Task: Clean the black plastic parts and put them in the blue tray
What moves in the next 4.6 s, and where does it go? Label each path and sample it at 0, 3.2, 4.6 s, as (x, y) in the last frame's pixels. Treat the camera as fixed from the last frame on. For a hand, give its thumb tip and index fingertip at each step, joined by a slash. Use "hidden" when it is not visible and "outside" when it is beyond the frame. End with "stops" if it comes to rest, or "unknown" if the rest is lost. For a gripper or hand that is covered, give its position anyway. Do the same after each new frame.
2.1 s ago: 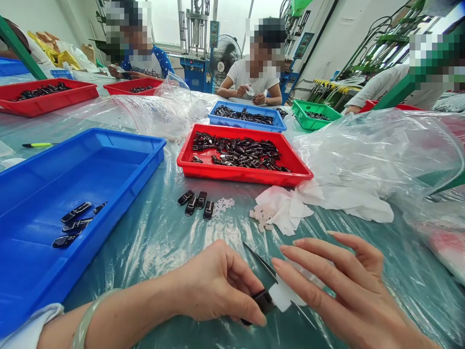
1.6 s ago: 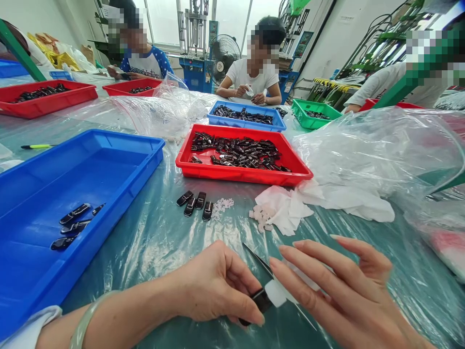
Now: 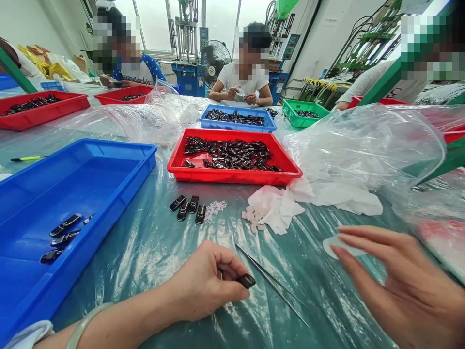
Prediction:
right hand: (323, 248)/(319, 241) (257, 239)/(250, 242) (262, 255)/(255, 266)

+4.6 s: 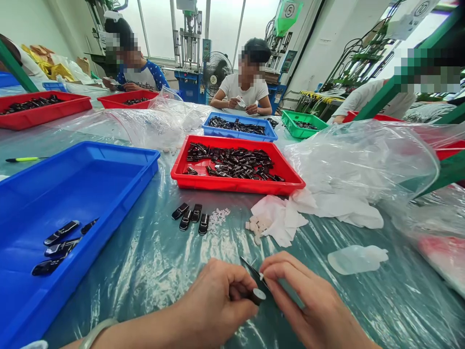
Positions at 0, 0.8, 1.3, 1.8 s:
right hand: (271, 271)/(265, 283) (276, 301)/(264, 307) (272, 304)/(255, 295) (274, 308)/(256, 295)

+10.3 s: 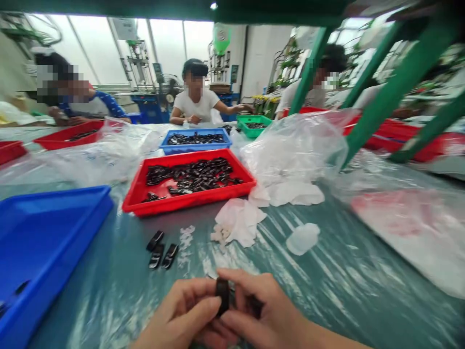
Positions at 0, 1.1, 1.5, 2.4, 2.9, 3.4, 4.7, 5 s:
metal tweezers: hidden (234, 302) (244, 275) (267, 264) (278, 284) (282, 295) (257, 255) (251, 258)
black plastic part: (222, 296) (206, 291) (209, 302) (219, 326) (216, 328) (215, 322) (214, 312) (218, 314)
left hand: (228, 305)/(236, 308) (202, 268)/(219, 282) (216, 294)/(226, 300) (223, 314)/(238, 329) (221, 310)/(237, 332) (221, 307)/(232, 331) (213, 311)/(235, 307) (223, 345)/(239, 311)
right hand: (225, 318)/(210, 276) (239, 302)/(240, 304) (238, 269)/(241, 278) (243, 282)/(242, 271) (242, 300)/(238, 292) (252, 299)/(244, 297) (240, 268)/(242, 262) (234, 274)/(236, 269)

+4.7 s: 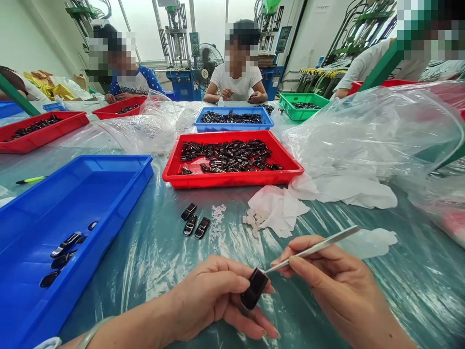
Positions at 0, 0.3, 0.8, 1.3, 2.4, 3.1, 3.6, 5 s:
metal tweezers: (314, 249) (304, 250) (297, 252) (297, 252) (296, 253) (277, 275) (278, 278) (278, 278)
black plastic part: (254, 289) (257, 292) (257, 295) (258, 295) (257, 296) (254, 295) (259, 297) (257, 292)
left hand: (254, 288)/(276, 291) (265, 323)/(280, 297) (267, 325)/(279, 305) (267, 324)/(279, 306) (266, 324)/(278, 303) (266, 321)/(277, 308) (269, 323)/(278, 310) (273, 314)/(283, 312)
right hand: (288, 256)/(289, 251) (279, 261)/(279, 256) (275, 263)/(275, 262) (273, 264)/(274, 263) (271, 265)/(272, 265) (276, 276)/(283, 284) (277, 287)/(259, 289) (270, 296)/(262, 294)

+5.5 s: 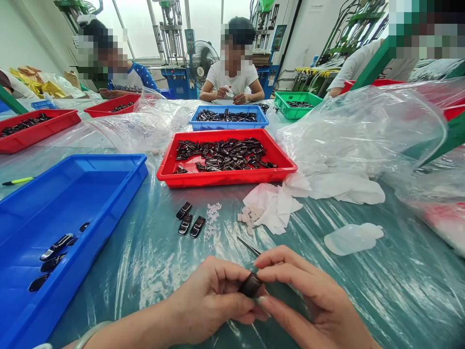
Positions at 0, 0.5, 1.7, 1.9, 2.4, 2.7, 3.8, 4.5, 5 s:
translucent squeeze bottle: (352, 238) (352, 238) (282, 251) (280, 254) (282, 258) (285, 261) (287, 267) (283, 262) (285, 267)
black plastic part: (250, 286) (244, 277) (250, 289) (251, 291) (252, 293) (253, 293) (255, 297) (257, 300) (257, 300)
left hand: (263, 307)/(272, 306) (251, 281)/(263, 281) (257, 303)/(268, 303) (258, 301)/(269, 301) (255, 307)/(269, 304) (256, 306)/(269, 306) (260, 310)/(270, 311) (260, 312)/(271, 314) (257, 314)/(270, 315)
right hand: (272, 291)/(263, 284) (340, 243)/(346, 218) (292, 240)/(262, 235) (292, 248)/(263, 239) (296, 253)/(265, 243) (296, 251)/(265, 243) (298, 273)/(266, 254) (297, 261)/(264, 247) (296, 257)/(267, 252)

